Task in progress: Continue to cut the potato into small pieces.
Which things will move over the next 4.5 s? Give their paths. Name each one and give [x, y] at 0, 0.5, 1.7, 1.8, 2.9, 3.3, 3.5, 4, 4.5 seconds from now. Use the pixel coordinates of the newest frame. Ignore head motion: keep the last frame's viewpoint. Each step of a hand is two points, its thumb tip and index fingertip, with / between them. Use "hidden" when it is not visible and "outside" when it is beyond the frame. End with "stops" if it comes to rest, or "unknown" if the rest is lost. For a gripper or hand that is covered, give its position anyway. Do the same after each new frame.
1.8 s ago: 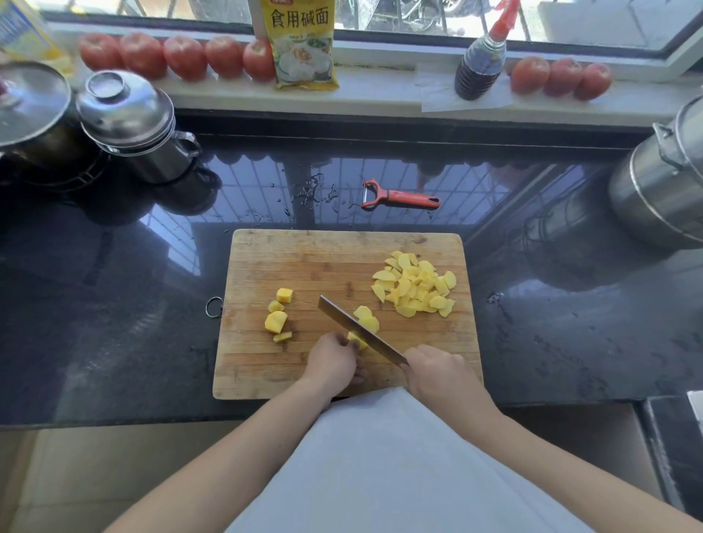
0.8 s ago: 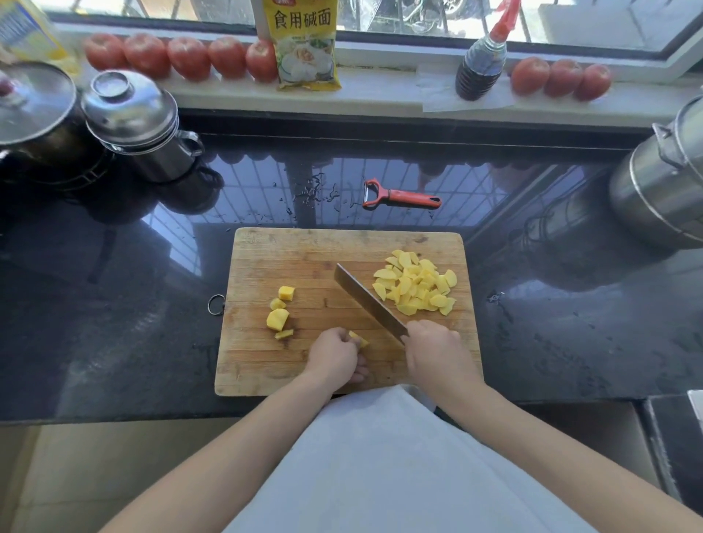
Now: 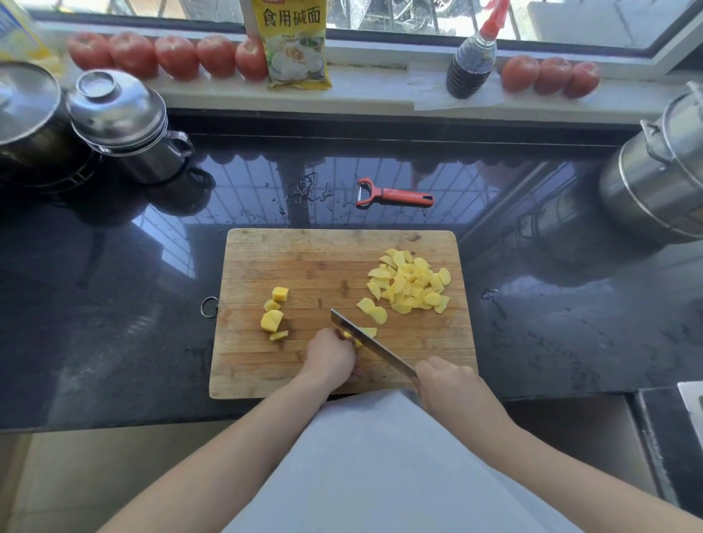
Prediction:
steel cleaver: [381, 349] [380, 314] [354, 335] [343, 326] [367, 345] [392, 325] [369, 353] [410, 299] [434, 300]
peeled potato piece: [350, 337] [348, 337] [344, 339] [345, 339] [347, 342] [346, 340] [318, 342] hidden hidden
left hand: [344, 342]/[354, 344] [347, 340]/[349, 337] [343, 348]/[356, 354] [343, 348]/[356, 353] [340, 344]/[351, 353] [335, 336]/[335, 341] [308, 337]/[307, 348] [353, 348]/[360, 339] [394, 321]/[399, 321]
right hand: [426, 392]/[430, 391] [409, 338]/[413, 348] [391, 361]/[393, 367] [383, 355]/[383, 361] [403, 370]/[406, 380] [417, 352]/[433, 371] [400, 374]/[409, 388] [438, 321]/[452, 340] [461, 324]/[476, 345]

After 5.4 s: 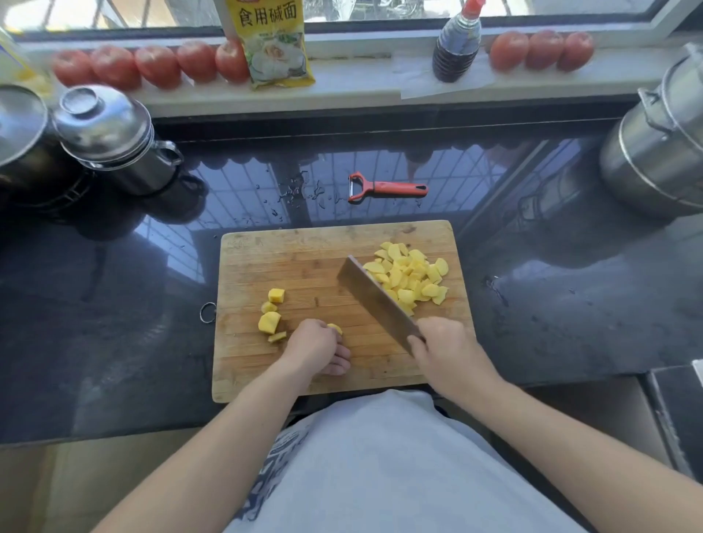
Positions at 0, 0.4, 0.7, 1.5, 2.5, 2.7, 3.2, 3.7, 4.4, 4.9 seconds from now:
steel cleaver: [386, 311] [354, 330] [352, 331] [350, 331] [409, 282] [418, 307] [416, 325] [398, 328] [396, 296] [369, 325]
cube-shaped potato chunk: [276, 296] [276, 296] [276, 296] [276, 296] [276, 296] [276, 296] [276, 296] [276, 296] [292, 293] [336, 327]
left hand: [333, 333]/[339, 342] [331, 331]/[338, 342] [329, 332]/[338, 344] [329, 334]/[338, 342] [331, 308]/[350, 304] [303, 269]/[325, 260] [387, 294]/[403, 275] [348, 259]/[371, 239] [289, 293]/[296, 282] [318, 322]/[317, 320]
right hand: [412, 332]/[417, 345] [395, 355]/[398, 366] [401, 358]/[396, 363] [392, 355]/[394, 363] [457, 305]/[450, 299] [479, 304]/[470, 302] [469, 303]/[448, 316] [461, 345]/[450, 339] [418, 321]/[415, 334] [399, 354]/[403, 372]

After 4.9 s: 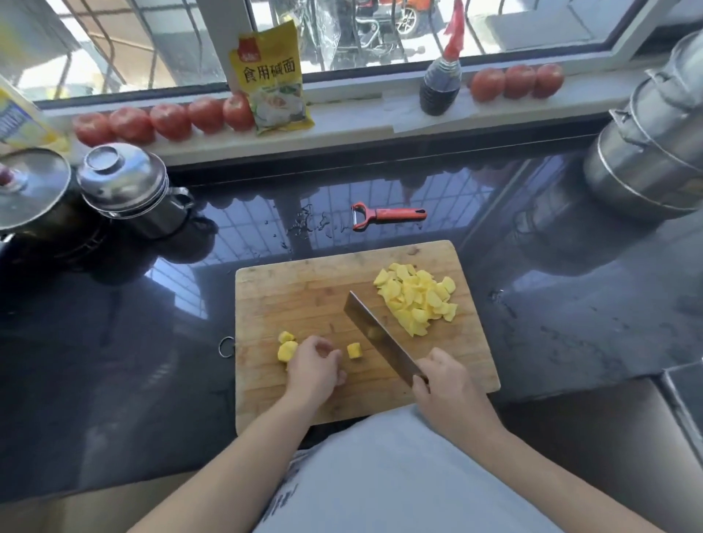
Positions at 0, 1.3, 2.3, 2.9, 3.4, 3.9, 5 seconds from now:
steel cleaver: [388, 346] [372, 364] [371, 361] [377, 361] [362, 346] [384, 350] [385, 330]
left hand: [336, 347]/[334, 346] [353, 356]/[359, 351] [354, 355]/[358, 354] [351, 359]/[356, 360] [350, 358]/[355, 358] [357, 357]/[358, 371] [350, 358]/[357, 363]
right hand: [419, 372]/[425, 390] [433, 409]/[429, 403] [427, 409]/[425, 403] [420, 386]/[419, 393] [399, 367]/[401, 377] [415, 373]/[420, 389] [415, 352]/[418, 366]

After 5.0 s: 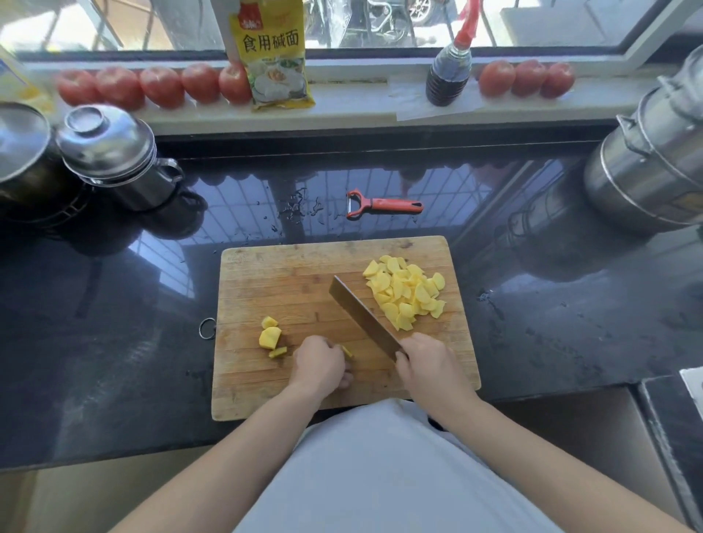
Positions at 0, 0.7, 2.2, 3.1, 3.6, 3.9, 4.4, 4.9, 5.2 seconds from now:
steel cleaver: [370, 323] [405, 330] [373, 326] [385, 313] [375, 340] [371, 343] [394, 337] [393, 336] [390, 341]
large potato chunk: [269, 337] [269, 337] [269, 337] [340, 342] [347, 344] [350, 345] [344, 345] [342, 343] [350, 352]
left hand: [333, 348]/[339, 354] [352, 299]/[383, 302] [265, 310]/[259, 304] [348, 338]/[335, 328] [344, 352]/[348, 364] [345, 345]/[340, 361] [355, 347]/[348, 323] [340, 334]/[354, 338] [353, 356]/[346, 341]
right hand: [399, 347]/[401, 361] [464, 331]/[447, 330] [403, 348]/[398, 349] [409, 347]/[403, 356] [404, 371]/[408, 382] [404, 374]/[406, 383] [423, 371]/[427, 384] stops

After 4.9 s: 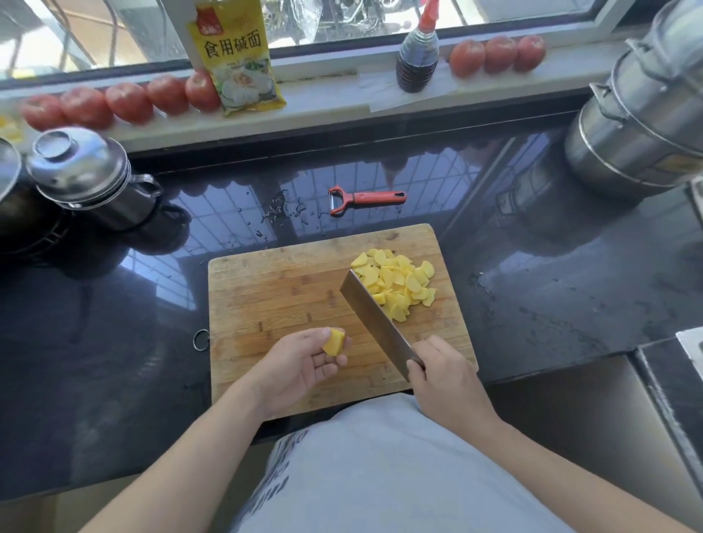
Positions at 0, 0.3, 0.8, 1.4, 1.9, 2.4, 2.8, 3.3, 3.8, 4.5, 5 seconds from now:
steel cleaver: [383, 329] [381, 334] [362, 348] [347, 338] [366, 353] [353, 337] [362, 353] [361, 346] [352, 346] [366, 358] [368, 351]
large potato chunk: [334, 341] [344, 348] [347, 345] [346, 347] [346, 348] [344, 346] [345, 345] [346, 346] [344, 348] [341, 347] [339, 353]
left hand: [331, 333]/[346, 334] [347, 352]/[340, 338] [337, 360]/[346, 349] [340, 357]/[342, 358] [340, 358]/[344, 356] [340, 355]/[340, 358] [339, 357]/[343, 357] [338, 360]/[339, 362] [339, 357]/[338, 361] [335, 362]/[341, 360] [330, 354]/[327, 360]
right hand: [414, 359]/[420, 371] [412, 361]/[418, 374] [407, 375]/[408, 386] [390, 369]/[388, 374] [419, 386]/[416, 391] [396, 362]/[391, 369] [416, 380]/[414, 390] [406, 373]/[399, 379] [393, 369]/[395, 379] [413, 383]/[414, 395] [411, 377]/[414, 389]

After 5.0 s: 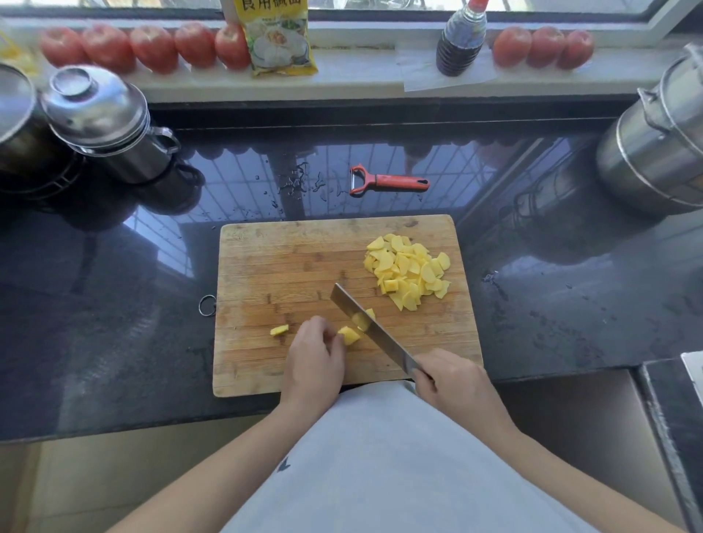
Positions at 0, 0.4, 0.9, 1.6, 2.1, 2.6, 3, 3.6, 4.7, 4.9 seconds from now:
steel cleaver: [380, 335] [374, 344] [362, 322] [380, 351] [388, 311] [382, 333] [379, 334] [383, 347] [363, 334] [385, 317]
large potato chunk: [348, 334] [347, 330] [347, 331] [345, 330] [346, 333] [354, 349] [363, 340] stops
left hand: [338, 335]/[335, 340] [345, 331]/[346, 340] [348, 333]/[346, 342] [346, 335]/[349, 340] [347, 335]/[346, 342] [354, 351]/[353, 364] [361, 344]/[369, 361] stops
right hand: [422, 367]/[422, 379] [418, 375]/[422, 389] [399, 357]/[399, 366] [423, 390]/[431, 401] [423, 342]/[425, 356] [415, 365]/[420, 381] [424, 367]/[422, 378] [431, 389]/[439, 399] [409, 380]/[410, 381] [422, 348]/[421, 357]

